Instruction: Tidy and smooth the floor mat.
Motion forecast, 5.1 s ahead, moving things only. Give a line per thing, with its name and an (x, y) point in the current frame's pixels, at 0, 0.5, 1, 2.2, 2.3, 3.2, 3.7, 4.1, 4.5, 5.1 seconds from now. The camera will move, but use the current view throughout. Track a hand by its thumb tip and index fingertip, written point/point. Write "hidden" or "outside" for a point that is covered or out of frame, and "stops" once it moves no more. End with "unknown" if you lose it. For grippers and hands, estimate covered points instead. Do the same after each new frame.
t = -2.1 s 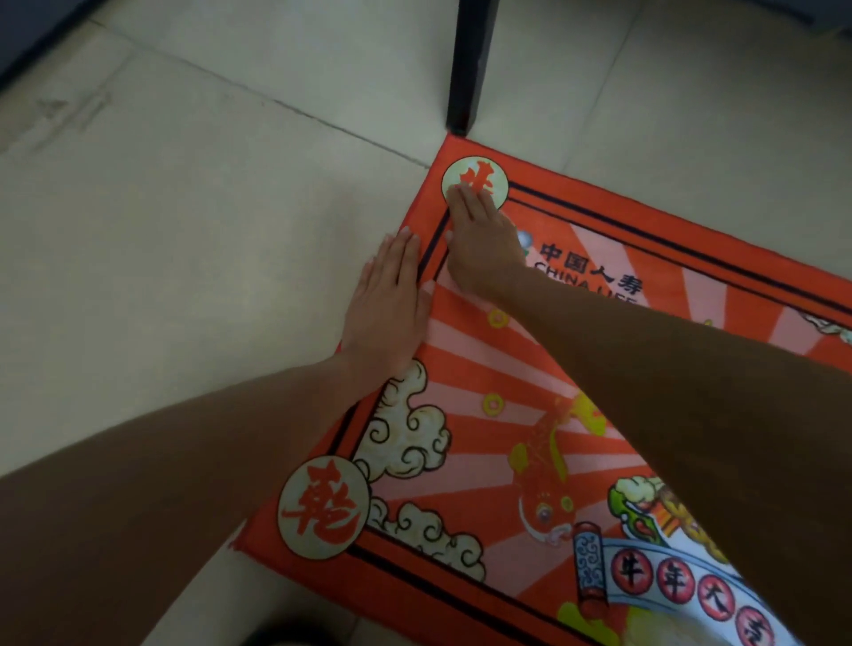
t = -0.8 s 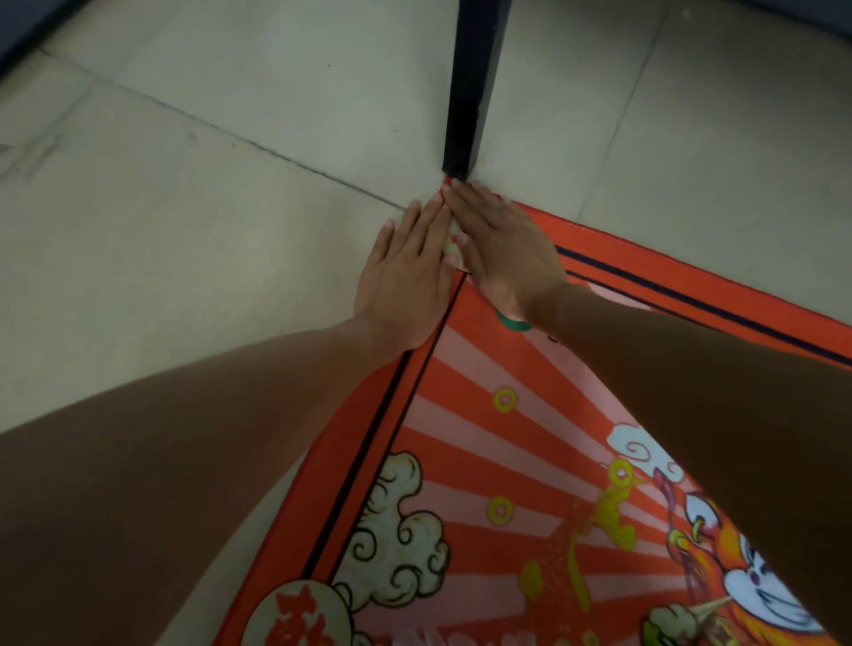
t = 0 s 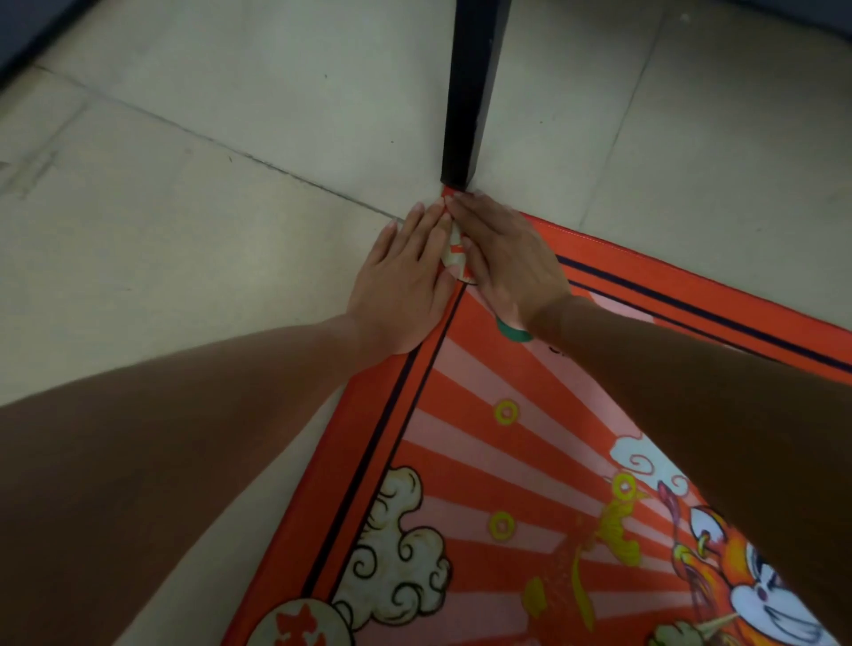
left hand: (450, 262)/(442, 214) (451, 262)/(442, 214) (447, 263)/(439, 211) (388, 442)/(387, 366) (374, 463)/(374, 386) (310, 537)/(316, 459) (321, 554)/(312, 467) (318, 563)/(313, 469) (304, 611)/(295, 523) outside/(275, 571)
right hand: (471, 237)/(457, 198) (469, 235)/(457, 193) (471, 247)/(457, 194) (405, 370)/(404, 310) (412, 385)/(398, 318) (339, 470)/(354, 377) (335, 463)/(348, 376) (338, 465)/(353, 382) (312, 478)/(353, 387) (294, 508)/(332, 414)

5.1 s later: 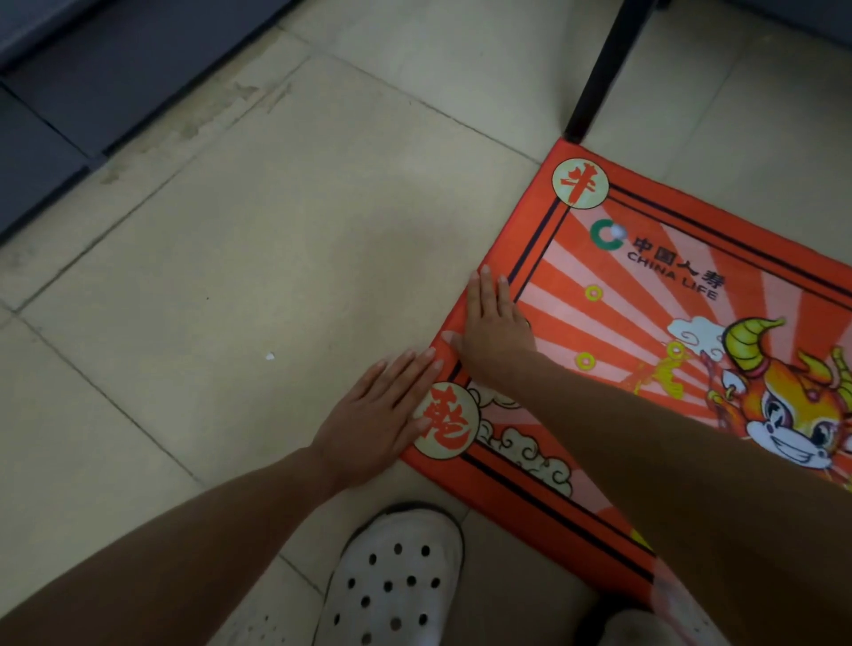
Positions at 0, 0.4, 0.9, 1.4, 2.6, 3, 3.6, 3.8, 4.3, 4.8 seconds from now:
left hand: (427, 413)/(430, 363) (426, 406)/(431, 354) (475, 355)/(474, 305) (480, 330)/(482, 286) (553, 240)/(540, 203) (564, 202)/(559, 162) (570, 199)/(562, 161) (567, 197)/(561, 164) (565, 179)/(565, 144) (563, 173)/(564, 140)
right hand: (445, 326)/(479, 270) (446, 320)/(480, 266) (489, 288)/(502, 244) (507, 263)/(520, 222) (549, 225)/(547, 177) (568, 186)/(562, 144) (561, 186)/(560, 140) (558, 185)/(561, 136) (563, 188)/(565, 147) (569, 177)/(571, 142)

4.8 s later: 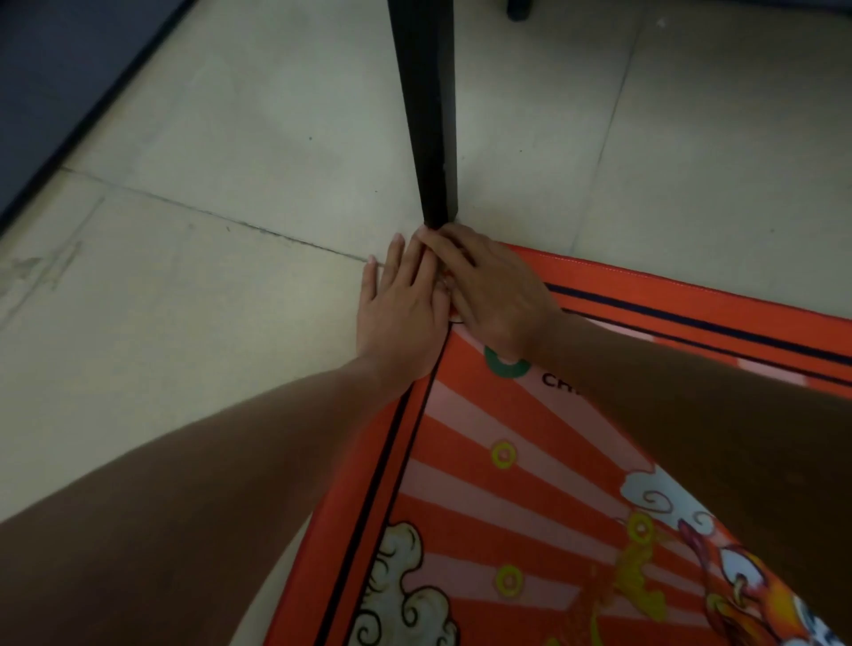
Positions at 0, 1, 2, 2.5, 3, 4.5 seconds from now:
left hand: (436, 279)/(429, 231) (416, 341)/(407, 286) (418, 346)/(409, 290) (423, 360)/(414, 303) (444, 297)/(432, 248) (422, 405)/(413, 343)
right hand: (444, 283)/(435, 236) (428, 337)/(422, 283) (431, 347)/(424, 291) (442, 364)/(433, 307) (454, 338)/(459, 278) (449, 346)/(453, 291)

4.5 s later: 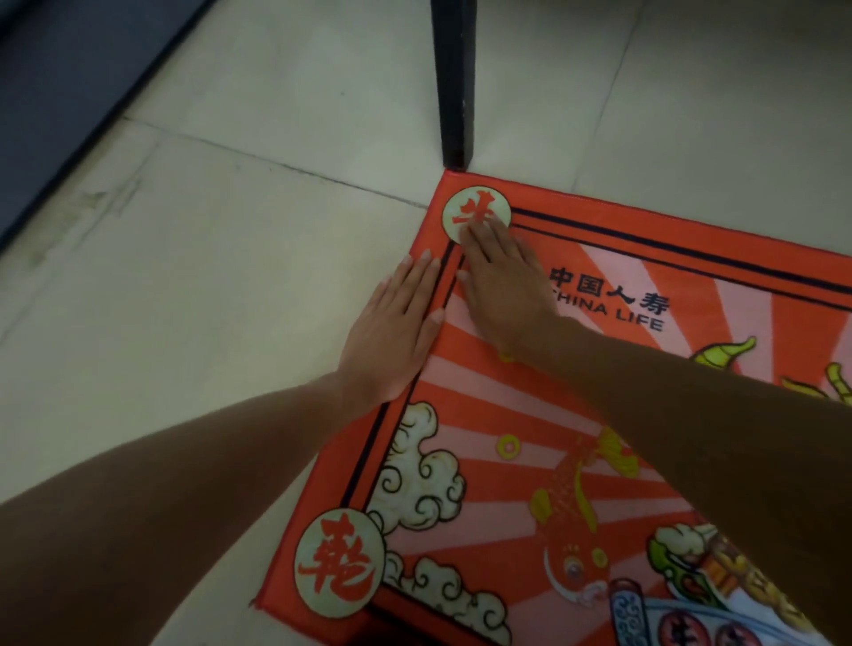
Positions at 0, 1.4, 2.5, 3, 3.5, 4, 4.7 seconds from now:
left hand: (438, 310)/(432, 262) (378, 474)/(369, 409) (363, 485)/(358, 421) (364, 486)/(359, 421) (362, 488)/(358, 422) (387, 458)/(383, 393) (411, 431)/(405, 367)
right hand: (463, 265)/(468, 219) (415, 398)/(408, 331) (390, 436)/(364, 375) (393, 436)/(356, 374) (385, 435)/(357, 375) (412, 424)/(387, 353) (438, 402)/(420, 331)

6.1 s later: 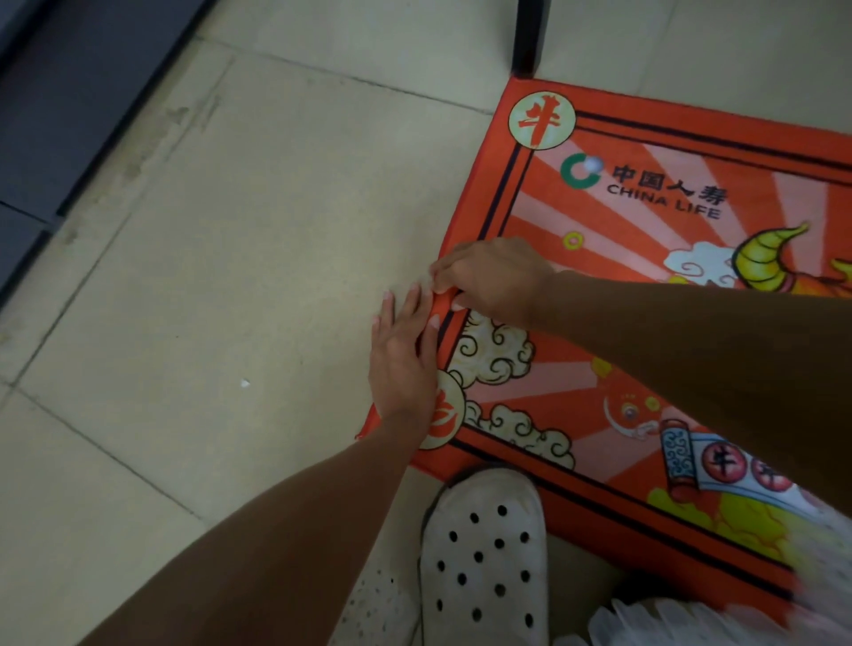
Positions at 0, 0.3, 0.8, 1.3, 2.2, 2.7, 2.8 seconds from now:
left hand: (431, 314)/(422, 287) (429, 320)/(421, 286) (451, 328)/(422, 283) stops
right hand: (452, 297)/(430, 282) (445, 294)/(429, 278) (459, 298)/(441, 247) (461, 307)/(441, 249) (466, 285)/(463, 227) (461, 292)/(453, 223) (461, 295)/(454, 213)

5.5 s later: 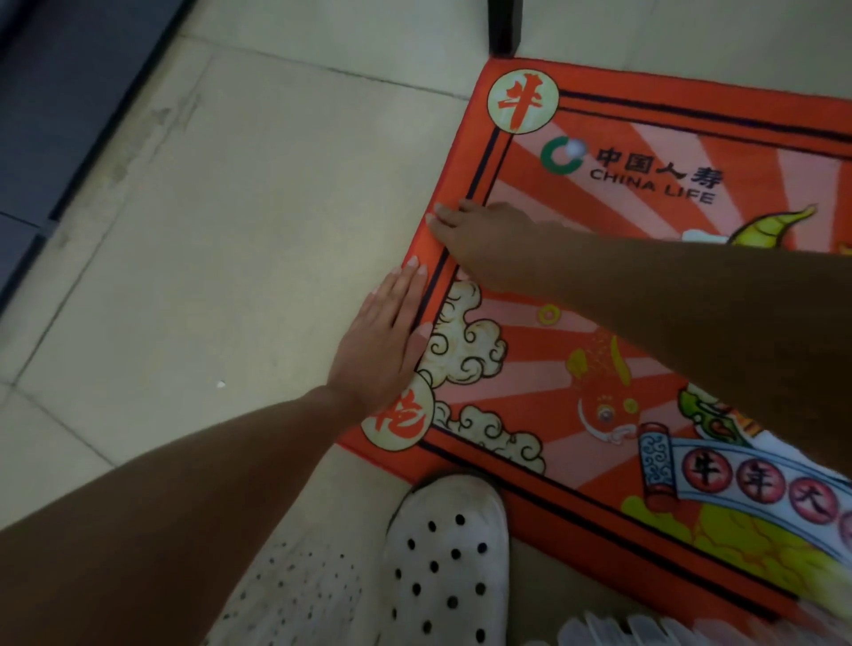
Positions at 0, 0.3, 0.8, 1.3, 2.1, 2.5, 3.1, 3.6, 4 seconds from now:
left hand: (426, 321)/(418, 270) (422, 333)/(414, 281) (398, 392)/(391, 335) (411, 363)/(399, 307) (425, 336)/(411, 283) (424, 328)/(409, 274) (437, 304)/(423, 249) (506, 275)/(501, 218) (664, 228)/(670, 185)
right hand: (461, 253)/(430, 201) (448, 291)/(418, 234) (431, 303)/(420, 234) (433, 300)/(419, 235) (434, 293)/(417, 237) (435, 287)/(419, 227) (458, 281)/(439, 220) (538, 268)/(526, 199) (697, 235)/(710, 159)

